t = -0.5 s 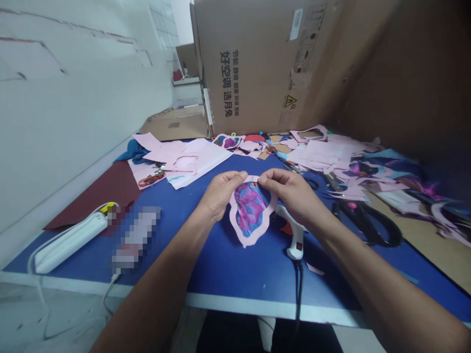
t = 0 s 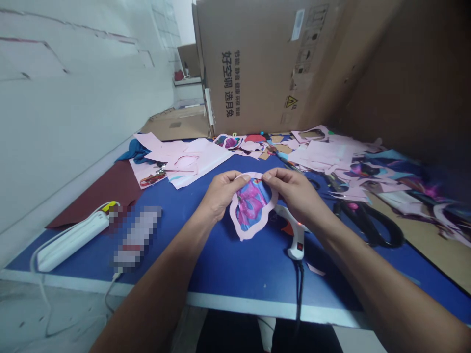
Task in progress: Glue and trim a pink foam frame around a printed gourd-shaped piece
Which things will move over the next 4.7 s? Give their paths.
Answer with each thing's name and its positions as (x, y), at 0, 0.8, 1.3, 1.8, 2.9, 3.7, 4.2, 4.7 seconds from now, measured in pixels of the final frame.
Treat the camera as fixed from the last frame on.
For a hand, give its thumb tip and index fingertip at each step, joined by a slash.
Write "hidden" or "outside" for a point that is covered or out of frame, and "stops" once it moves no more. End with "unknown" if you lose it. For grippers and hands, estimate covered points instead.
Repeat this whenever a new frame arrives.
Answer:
gourd-shaped printed piece with pink foam frame: (252, 205) (249, 207) (250, 208) (251, 212) (258, 170) (246, 167) (250, 154) (239, 152)
left hand: (256, 176)/(246, 185) (257, 178)/(248, 184) (257, 180)/(250, 184) (258, 181)/(252, 186) (250, 168)/(247, 172) (248, 169)/(242, 165) (258, 178)/(254, 180) (251, 172)/(246, 177)
right hand: (260, 175)/(263, 185) (255, 180)/(259, 187) (255, 181)/(260, 189) (255, 184)/(262, 190) (275, 163)/(281, 167) (265, 170)/(269, 176) (262, 176)/(264, 177) (314, 163)/(311, 159)

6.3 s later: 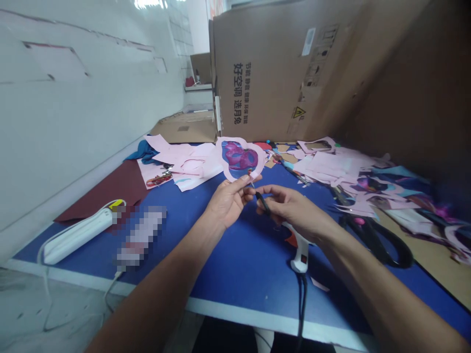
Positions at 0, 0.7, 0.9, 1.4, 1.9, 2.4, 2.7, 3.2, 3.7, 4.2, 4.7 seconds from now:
gourd-shaped printed piece with pink foam frame: (240, 159) (220, 155) (221, 155) (226, 155) (229, 154) (229, 154) (229, 154) (223, 153) (236, 155) (256, 160) (263, 158)
small black-handled scissors: (262, 200) (267, 193) (265, 195) (265, 194) (265, 195) (264, 195) (264, 195) (269, 197) (300, 197) hidden hidden
left hand: (254, 176)/(253, 177) (232, 167)/(234, 170) (234, 166)/(235, 170) (238, 169)/(237, 172) (241, 170)/(241, 174) (242, 169)/(242, 173) (241, 170)/(242, 174) (236, 168)/(236, 170) (245, 173)/(245, 176) (261, 185)/(258, 188) (265, 186)/(261, 188)
right hand: (253, 202)/(254, 196) (267, 198)/(261, 201) (264, 200)/(259, 202) (264, 201)/(259, 201) (263, 200)/(259, 201) (262, 200)/(258, 201) (262, 201)/(257, 200) (269, 207)/(264, 200) (302, 203)/(300, 204) (273, 178)/(270, 191) (266, 185)/(266, 189)

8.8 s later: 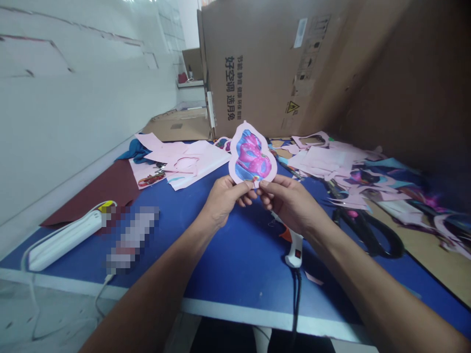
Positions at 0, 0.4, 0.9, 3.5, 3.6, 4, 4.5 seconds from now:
gourd-shaped printed piece with pink foam frame: (251, 157) (252, 154) (255, 155) (228, 155) (225, 155) (223, 153) (226, 155)
small black-handled scissors: hidden hidden hidden (297, 184) (289, 186) (245, 194) (240, 201)
left hand: (258, 184)/(256, 191) (256, 184)/(254, 190) (256, 185)/(254, 190) (236, 169)/(237, 175) (233, 168)/(235, 173) (235, 168)/(240, 168) (240, 172)/(245, 172)
right hand: (258, 183)/(258, 188) (256, 184)/(257, 187) (255, 184)/(257, 187) (301, 196)/(301, 185) unknown

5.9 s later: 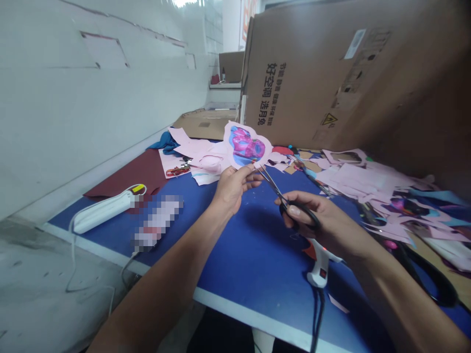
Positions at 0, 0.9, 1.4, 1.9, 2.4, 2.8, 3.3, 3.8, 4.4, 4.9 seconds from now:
small black-handled scissors: (283, 199) (284, 200) (285, 199) (287, 198) (291, 196) (293, 197) (290, 196) stops
left hand: (256, 164)/(258, 164) (265, 166)/(266, 169) (267, 167)/(267, 169) (267, 167)/(267, 169) (266, 165)/(268, 167) (262, 163)/(266, 166) (267, 164)/(269, 167) stops
right hand: (283, 210)/(280, 209) (282, 206)/(277, 203) (282, 206)/(276, 203) (289, 204)/(279, 205) (296, 200)/(283, 204) (300, 200)/(284, 205) (297, 201)/(282, 205) (291, 202)/(279, 203) (289, 204)/(279, 204) (288, 206)/(279, 203)

